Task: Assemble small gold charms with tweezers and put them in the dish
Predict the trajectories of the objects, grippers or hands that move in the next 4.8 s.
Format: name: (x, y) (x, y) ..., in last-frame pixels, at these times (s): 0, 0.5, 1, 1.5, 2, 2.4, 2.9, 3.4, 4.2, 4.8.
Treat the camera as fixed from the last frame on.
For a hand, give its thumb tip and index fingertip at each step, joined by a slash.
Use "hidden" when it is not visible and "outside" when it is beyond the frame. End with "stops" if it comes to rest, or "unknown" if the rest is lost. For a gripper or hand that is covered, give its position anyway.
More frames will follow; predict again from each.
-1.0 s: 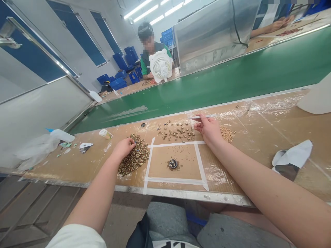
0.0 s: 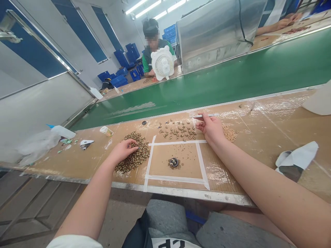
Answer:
metal tweezers: (201, 118) (202, 118) (213, 110) (214, 106) (207, 115) (203, 113) (195, 122) (197, 122) (193, 125) (187, 123)
handful of small gold charms: hidden hidden (164, 129) (168, 131) (173, 127) (175, 132) (179, 128) (178, 127) stops
left hand: (139, 149)/(136, 147) (135, 139)/(129, 143) (168, 121)/(165, 126) (172, 123)/(173, 128) (179, 126)/(179, 127) (180, 126)/(180, 130) (180, 127)/(182, 130) (177, 126)/(178, 129) (177, 127)/(178, 129) (178, 125)/(180, 126)
right hand: (202, 110)/(200, 115) (203, 110)/(201, 114) (218, 104)/(213, 106) (206, 107)/(209, 106) (204, 120)/(203, 120) (196, 119)/(198, 118) (186, 128)/(187, 124) (185, 127)/(184, 123) (183, 127)/(182, 125) (181, 126)/(185, 126)

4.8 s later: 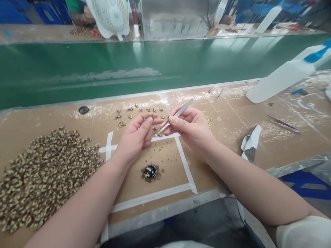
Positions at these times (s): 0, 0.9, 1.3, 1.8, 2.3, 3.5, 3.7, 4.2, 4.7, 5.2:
metal tweezers: (175, 116) (159, 152) (159, 152) (160, 149) (158, 151) (165, 135) (182, 105) (178, 107) stops
handful of small gold charms: (149, 122) (139, 127) (140, 126) (140, 128) (141, 128) (142, 127) (144, 130) stops
left hand: (155, 118)/(156, 119) (155, 119)/(154, 119) (155, 118)/(152, 117) (155, 118)/(154, 117) (156, 118)/(153, 119) (158, 120)/(158, 119) (161, 124)/(161, 124) stops
right hand: (168, 122)/(169, 121) (149, 168)/(153, 166) (149, 167)/(153, 164) (149, 166)/(153, 161) (150, 166)/(152, 164) (156, 144)/(160, 142) (175, 105)/(177, 107) (170, 108)/(172, 108) stops

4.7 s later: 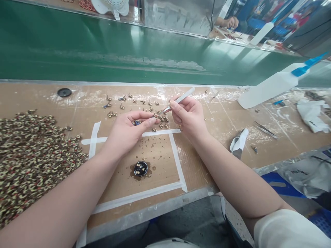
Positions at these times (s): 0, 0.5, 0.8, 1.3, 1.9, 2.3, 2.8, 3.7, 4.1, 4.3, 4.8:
metal tweezers: (177, 101) (178, 101) (179, 101) (177, 102) (178, 103) (189, 95) (259, 153) (193, 141) (194, 149) (191, 151) (192, 151)
stained white cloth: (239, 142) (239, 142) (239, 142) (239, 142) (239, 142) (239, 142) (240, 144) (175, 134) (180, 134) stops
handful of small gold charms: (137, 122) (137, 122) (137, 122) (136, 122) (136, 122) (133, 118) (135, 117) (146, 134) (149, 137) stops
left hand: (157, 118)/(155, 119) (158, 119)/(155, 119) (157, 118)/(155, 118) (156, 118)/(154, 119) (155, 119)/(153, 119) (154, 112)/(148, 113) (160, 112)/(155, 103) (167, 135)/(169, 126) (169, 139)/(169, 130) (169, 140)/(172, 131) (168, 141)/(173, 132)
right hand: (168, 102)/(171, 102) (169, 101)/(170, 103) (169, 102)/(170, 105) (167, 103)/(169, 105) (167, 102)/(168, 105) (183, 89)/(180, 95) (250, 148)/(246, 144) (183, 135)/(180, 133) (178, 139)/(179, 137) (177, 140)/(177, 138) (179, 138)/(178, 138)

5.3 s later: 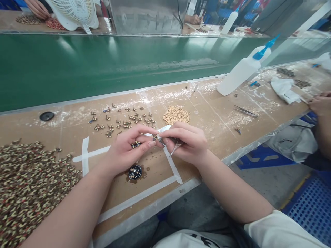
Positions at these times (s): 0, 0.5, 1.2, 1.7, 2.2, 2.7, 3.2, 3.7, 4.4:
metal tweezers: (175, 147) (181, 146) (232, 124) (222, 140) (242, 110) (199, 107) (196, 106) (131, 110) (134, 111)
stained white cloth: (163, 134) (164, 133) (196, 126) (217, 123) (220, 119) (223, 114) stops
handful of small gold charms: (136, 144) (129, 142) (121, 130) (104, 121) (114, 125) (117, 122) (125, 127) (125, 125) (121, 126)
left hand: (154, 143)/(157, 135) (144, 138)/(150, 130) (136, 120)/(135, 113) (121, 111)/(116, 101) (124, 115)/(122, 113) (119, 107)/(122, 115) (133, 112)/(132, 125) (128, 107)/(128, 119) (122, 107)/(122, 119)
right hand: (164, 136)/(160, 139) (168, 133)/(163, 136) (219, 119)/(215, 109) (221, 137)/(210, 131) (233, 111)/(225, 107) (192, 108)/(191, 110) (188, 106)/(189, 109) (135, 112)/(130, 112) (136, 119)/(125, 111)

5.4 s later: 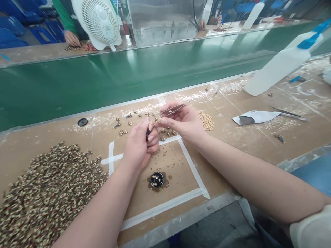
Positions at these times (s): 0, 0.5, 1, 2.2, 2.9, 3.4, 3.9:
metal tweezers: (172, 112) (176, 111) (176, 113) (168, 137) (162, 157) (161, 158) (161, 155)
handful of small gold charms: (148, 134) (148, 132) (149, 132) (138, 133) (137, 130) (138, 131) (142, 127)
left hand: (154, 113)/(149, 130) (153, 115)/(150, 131) (153, 115)/(151, 131) (142, 124)/(139, 116) (135, 115)/(136, 112) (132, 114)/(138, 111) (142, 116)/(144, 115)
right hand: (157, 123)/(161, 113) (159, 117)/(162, 116) (157, 120)/(160, 118) (156, 157)/(157, 153) (154, 181)/(158, 174) (155, 182)/(160, 175) (154, 179)/(159, 171)

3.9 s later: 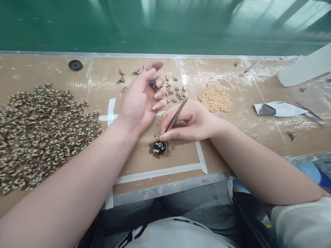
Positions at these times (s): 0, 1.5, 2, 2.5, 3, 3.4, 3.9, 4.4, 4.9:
metal tweezers: (174, 119) (204, 64) (206, 63) (204, 65) (212, 58) (214, 59) (211, 63) (209, 65) (209, 66)
handful of small gold charms: (153, 83) (166, 91) (165, 93) (162, 88) (166, 90) (160, 92) (161, 94) stops
left hand: (156, 66)/(160, 64) (184, 61)/(171, 88) (181, 65)/(172, 85) (173, 62)/(163, 85) (185, 81)/(181, 89) (179, 85)/(172, 92) (179, 88)/(171, 93) stops
right hand: (163, 142)/(167, 137) (207, 53)/(199, 68) (210, 50)/(200, 66) (206, 52)/(195, 71) (214, 43)/(198, 66) (204, 53)/(198, 66) (201, 55)/(197, 69) stops

